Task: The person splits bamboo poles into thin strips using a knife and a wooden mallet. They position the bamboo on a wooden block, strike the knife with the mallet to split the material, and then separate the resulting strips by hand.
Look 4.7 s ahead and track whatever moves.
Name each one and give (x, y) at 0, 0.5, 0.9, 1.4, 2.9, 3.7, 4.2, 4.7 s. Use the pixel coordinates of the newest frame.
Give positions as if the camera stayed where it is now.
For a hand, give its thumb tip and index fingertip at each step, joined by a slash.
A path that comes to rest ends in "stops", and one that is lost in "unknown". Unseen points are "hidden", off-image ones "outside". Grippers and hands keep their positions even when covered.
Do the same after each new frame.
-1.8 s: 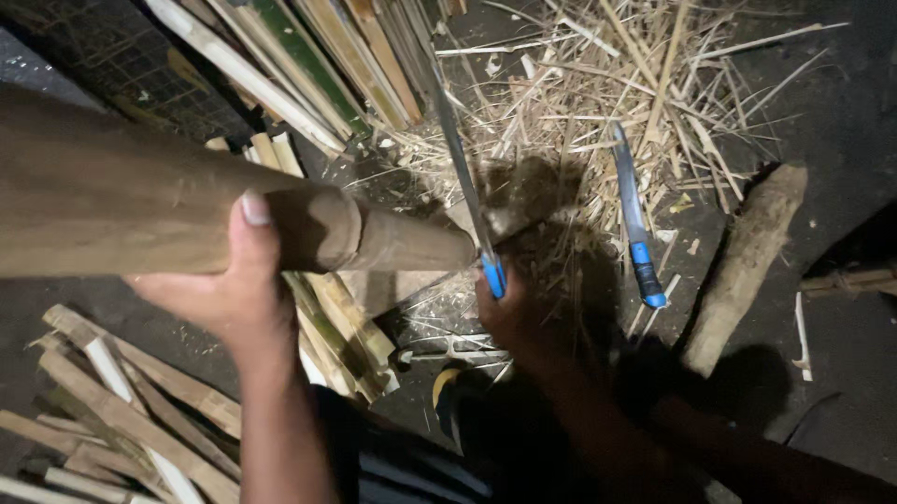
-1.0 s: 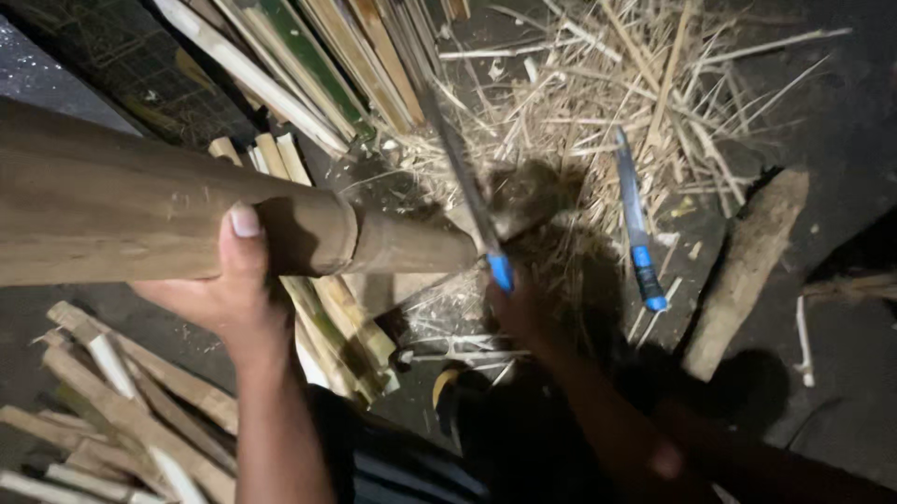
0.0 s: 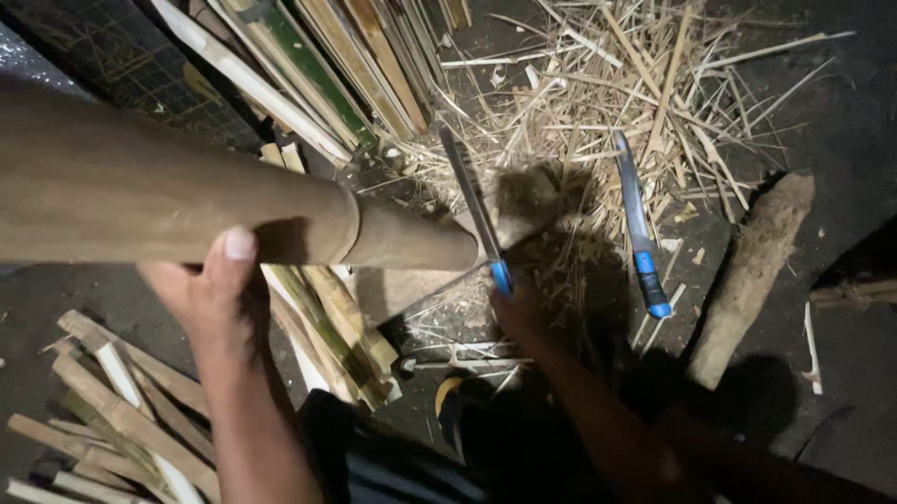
thick bamboo pole: (273, 214) (292, 222) (282, 198) (411, 81) (410, 301) (353, 322) (349, 327) (337, 320)
long blue-handled knife: (475, 210) (472, 206) (485, 227) (538, 204) (490, 225) (507, 236) (541, 223) (437, 226)
left hand: (235, 228)/(147, 188) (276, 245)/(219, 189) (309, 223)/(287, 180) (459, 160)/(409, 122) (249, 294)/(207, 252) (105, 395)/(101, 375) (95, 405)/(105, 381) (90, 398)/(88, 386)
right hand: (491, 289)/(496, 283) (500, 287)/(506, 285) (502, 288)/(509, 285) (529, 271)/(534, 268) (497, 268)/(503, 254) (515, 286)/(515, 272) (556, 271)/(555, 249) (488, 317)/(491, 284)

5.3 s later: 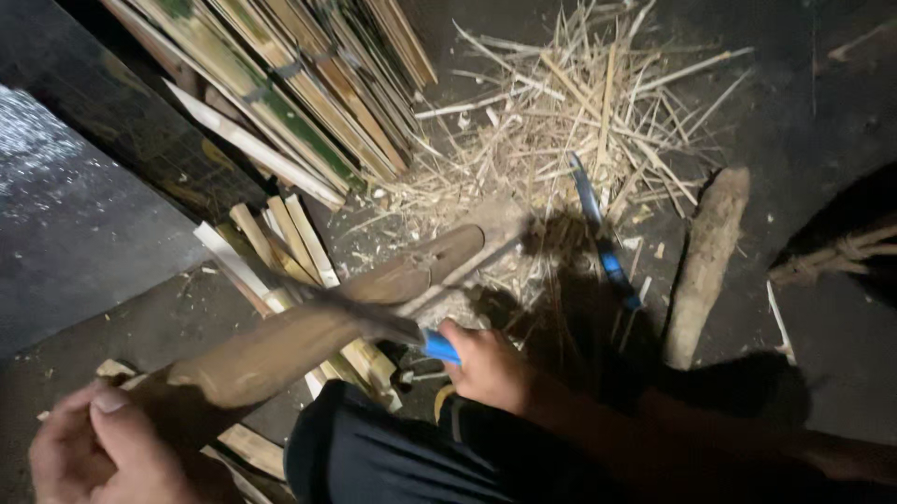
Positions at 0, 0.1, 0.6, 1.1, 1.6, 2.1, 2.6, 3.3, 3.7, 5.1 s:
thick bamboo pole: (301, 336) (303, 344) (312, 343) (318, 351) (311, 347) (283, 343) (293, 337) (348, 364) (342, 366) (312, 351)
long blue-handled knife: (362, 315) (429, 294) (478, 290) (461, 273) (457, 282) (417, 292) (482, 250) (459, 276) (441, 258) (496, 253)
left hand: (119, 407)/(106, 405) (117, 416)/(108, 408) (181, 428)/(137, 368) (158, 472)/(151, 447) (129, 433)/(128, 418) (73, 417)/(72, 406) (186, 411)/(99, 373) (165, 467)/(179, 449) (138, 454)/(155, 442) (106, 424)/(104, 427)
right hand: (463, 353)/(455, 328) (476, 335)/(473, 312) (500, 329)/(507, 313) (479, 323)/(473, 301) (488, 328)/(476, 305) (450, 344)/(445, 322) (509, 312)/(508, 296) (500, 316)/(495, 295) (480, 329)/(478, 308) (518, 314)/(524, 302)

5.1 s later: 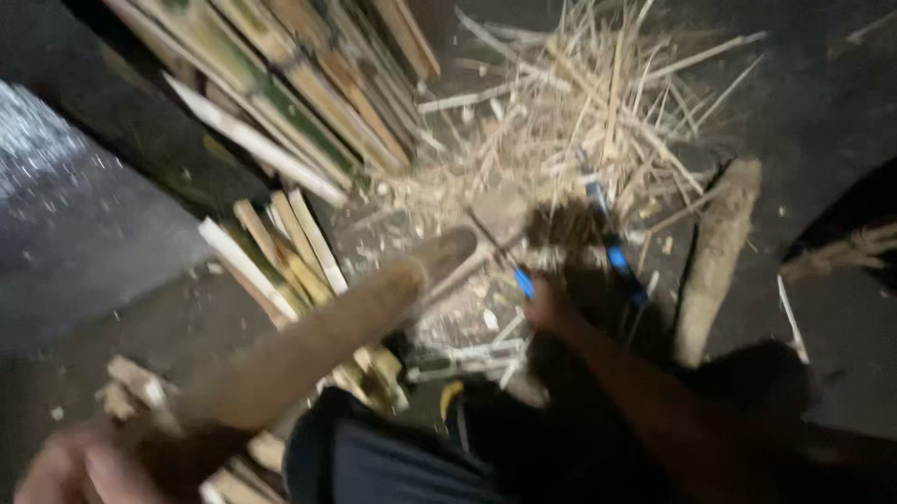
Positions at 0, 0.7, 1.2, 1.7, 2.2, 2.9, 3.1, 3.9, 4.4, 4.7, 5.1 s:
thick bamboo pole: (315, 346) (316, 338) (311, 355) (309, 347) (341, 364) (300, 376) (301, 372) (323, 371) (293, 382) (272, 368) (274, 367)
long blue-handled knife: (498, 249) (451, 242) (447, 282) (471, 245) (299, 379) (413, 300) (399, 329) (465, 261) (396, 271) (332, 331) (340, 345)
left hand: (109, 419)/(107, 422) (172, 435)/(172, 430) (104, 444)/(116, 447) (107, 456)/(113, 464) (182, 449)/(184, 426) (140, 449)/(118, 439) (143, 459)/(128, 452) (161, 456)/(145, 479) (154, 471)/(118, 441) (140, 473)/(114, 449) (159, 487)/(146, 460)
right hand: (520, 310)/(526, 298) (485, 310)/(480, 289) (468, 321)/(462, 299) (486, 313)/(482, 295) (477, 333)/(472, 314) (459, 353)/(449, 330) (464, 350)/(453, 327) (513, 311)/(511, 298) (450, 324)/(445, 309) (439, 368)/(423, 347) (445, 375)/(435, 352)

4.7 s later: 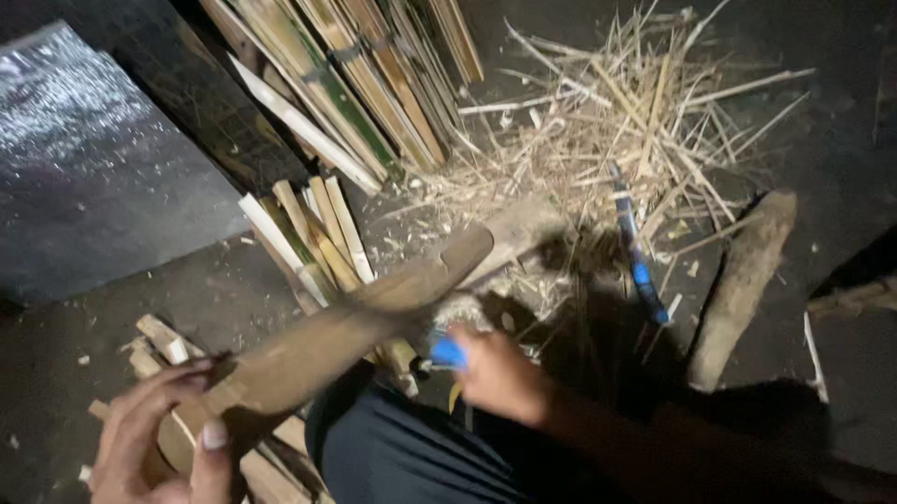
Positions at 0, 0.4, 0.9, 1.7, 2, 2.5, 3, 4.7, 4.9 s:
thick bamboo pole: (329, 343) (336, 340) (322, 329) (332, 268) (382, 181) (432, 182) (434, 190) (443, 191) (461, 162)
long blue-handled knife: (371, 322) (378, 336) (335, 339) (529, 266) (524, 217) (503, 137) (441, 187) (464, 218) (465, 162)
left hand: (215, 418)/(194, 395) (234, 430)/(225, 406) (196, 399)/(186, 375) (200, 250)/(101, 243) (426, 200)/(379, 171) (456, 197)/(422, 156) (459, 210)/(418, 162) (480, 18)/outside (444, 122)/(364, 95)
right hand: (468, 370)/(454, 348) (474, 376)/(466, 354) (471, 388)/(463, 369) (541, 313)/(555, 310) (562, 284)/(557, 269) (545, 278)/(545, 247) (502, 290)/(506, 263) (487, 294)/(499, 269) (453, 271)/(465, 242)

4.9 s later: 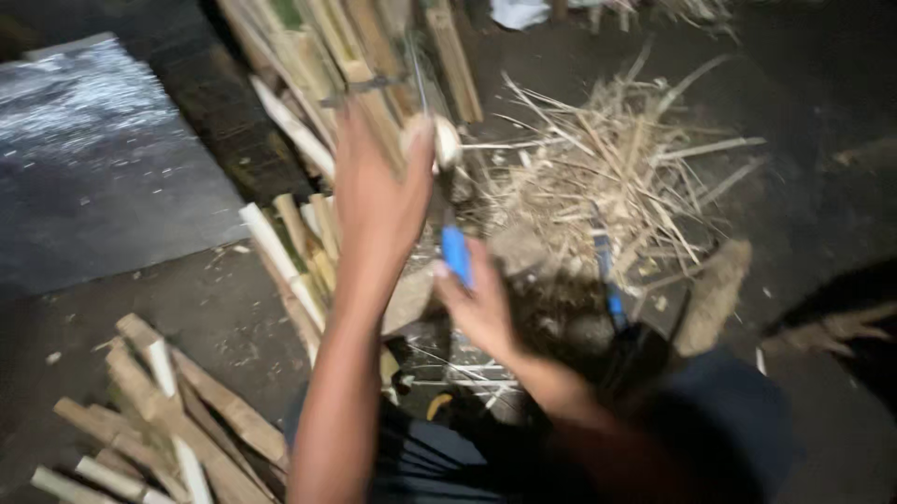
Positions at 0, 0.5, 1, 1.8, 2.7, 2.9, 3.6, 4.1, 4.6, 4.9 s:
thick bamboo pole: (437, 175) (397, 162) (431, 145) (419, 149) (420, 147) (420, 146) (394, 130) (381, 168) (380, 170) (345, 170)
long blue-handled knife: (442, 175) (339, 127) (420, 54) (398, 98) (402, 86) (406, 84) (361, 111) (364, 228) (368, 235) (355, 232)
wooden log mallet: (712, 297) (704, 310) (760, 306) outside outside (641, 33) (806, 161) (444, 168) (483, 68) (401, 130)
left hand: (423, 134)/(350, 106) (326, 234)/(299, 238) (379, 160)/(357, 164) (365, 168)/(355, 166) (367, 178)/(354, 179) (365, 176)/(354, 174) (343, 181)/(327, 180) (350, 276)/(329, 274) (343, 292)/(334, 294) (337, 281)/(320, 283)
right hand: (427, 277)/(439, 250) (673, 318)/(686, 333) (742, 375)/(761, 360) (544, 197)/(562, 58) (650, 85)/outside (559, 177)/(575, 71) (693, 139)/(817, 16) (495, 237)/(488, 170) (501, 129)/(520, 77) (478, 242)/(487, 156)

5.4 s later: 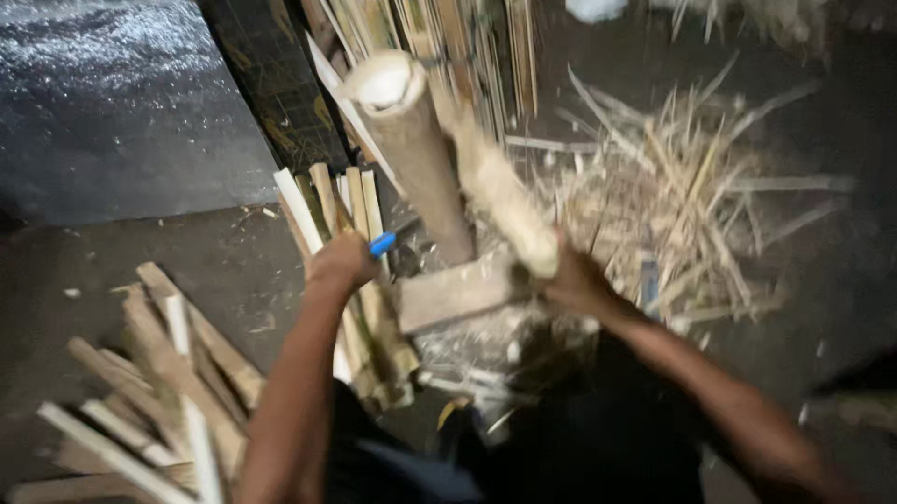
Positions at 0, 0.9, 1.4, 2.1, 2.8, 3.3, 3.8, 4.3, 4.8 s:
thick bamboo pole: (418, 165) (424, 167) (383, 187) (394, 220) (477, 277) (345, 164) (232, 216) (459, 237) (522, 279)
long blue-handled knife: (406, 227) (423, 218) (396, 228) hidden hidden (455, 272) (472, 285) (668, 219) (535, 212)
wooden log mallet: (498, 189) (566, 127) (531, 144) (674, 306) (727, 368) stops
split bamboo half: hidden hidden hidden (293, 261) (443, 318) stops
left hand: (369, 266)/(363, 262) (384, 246)/(377, 243) (369, 252)/(361, 244) (409, 240)/(406, 229) (480, 294)/(439, 251) (369, 158)/(291, 143) (232, 193)/(172, 190) (504, 244)/(474, 211) (543, 293)/(517, 263)
right hand: (531, 274)/(549, 224) (562, 244)/(603, 203) (528, 261)/(551, 224) (569, 276)/(582, 240) (474, 339)/(456, 322) (478, 324)/(482, 308) (511, 329)/(510, 311) (708, 321)/(706, 283) (583, 348)/(597, 310)

